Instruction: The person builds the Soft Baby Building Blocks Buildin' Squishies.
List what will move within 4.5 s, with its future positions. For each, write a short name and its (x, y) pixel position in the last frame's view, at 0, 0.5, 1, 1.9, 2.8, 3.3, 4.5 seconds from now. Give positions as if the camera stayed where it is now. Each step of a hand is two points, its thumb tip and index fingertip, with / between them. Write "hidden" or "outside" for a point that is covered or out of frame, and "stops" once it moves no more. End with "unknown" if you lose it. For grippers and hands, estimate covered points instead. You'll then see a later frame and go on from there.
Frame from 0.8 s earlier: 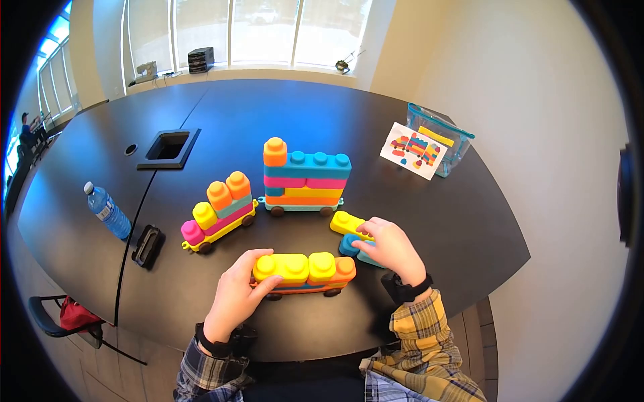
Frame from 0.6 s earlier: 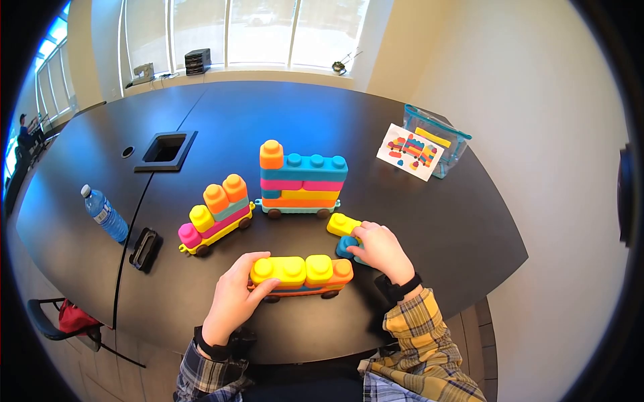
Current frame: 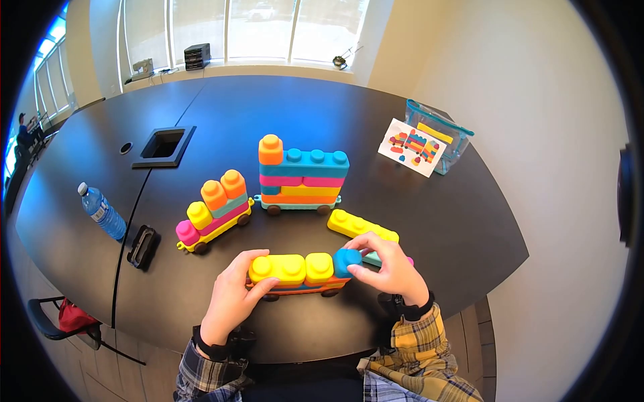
small blue one-stud block: (347, 262) (345, 265) (348, 279) stops
long yellow four-stud block: (362, 228) (362, 228) (362, 228) (366, 221) (304, 262) (305, 263) (303, 270)
light teal two-stud block: (373, 259) (373, 259) (373, 259) (373, 259) (373, 259) (373, 259) (309, 248)
left hand: (276, 276)/(264, 251) (275, 275)/(265, 250) (272, 274)/(264, 249) (266, 269)/(255, 238) (260, 263)/(255, 239) (261, 266)/(252, 238) (270, 268)/(258, 241)
right hand: (349, 265)/(348, 246) (342, 270)/(344, 250) (376, 241)/(376, 223) (402, 222)/(405, 214) (344, 260)/(348, 241) (351, 259)/(354, 231) (319, 249)/(327, 225)

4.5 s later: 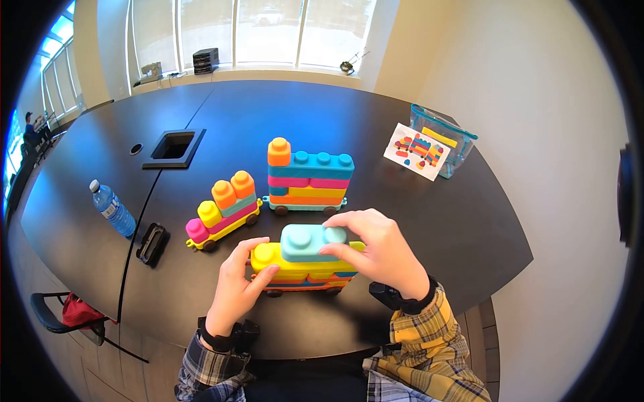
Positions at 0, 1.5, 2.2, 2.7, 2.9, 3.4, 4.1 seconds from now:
small blue one-stud block: (345, 274) (345, 274) (345, 274) (359, 271) (395, 260) (410, 241) (408, 238)
long yellow four-stud block: (305, 262) (305, 262) (305, 262) (320, 264) (361, 243) (388, 211) (387, 209)
light teal two-stud block: (314, 242) (315, 250) (315, 250) (327, 247) (377, 225) (399, 199) (398, 196)
small pink one-stud block: hidden (402, 242) (362, 246) (373, 245) (416, 236) (427, 219) (426, 217)
orange toy wagon stacked with blocks: (305, 281) (305, 281) (305, 281) (318, 279) (353, 261) (380, 234) (376, 231)
left hand: (277, 264)/(266, 238) (279, 264)/(267, 238) (278, 263)/(268, 237) (281, 280)/(271, 265) (317, 244)/(315, 230) (348, 211)/(348, 199) (248, 194)/(245, 163)
right hand: (324, 245)/(331, 222) (398, 254)/(403, 228) (357, 264)/(350, 226) (354, 280)/(348, 250) (384, 268)/(386, 243) (401, 249)/(408, 234) (397, 248)/(407, 232)

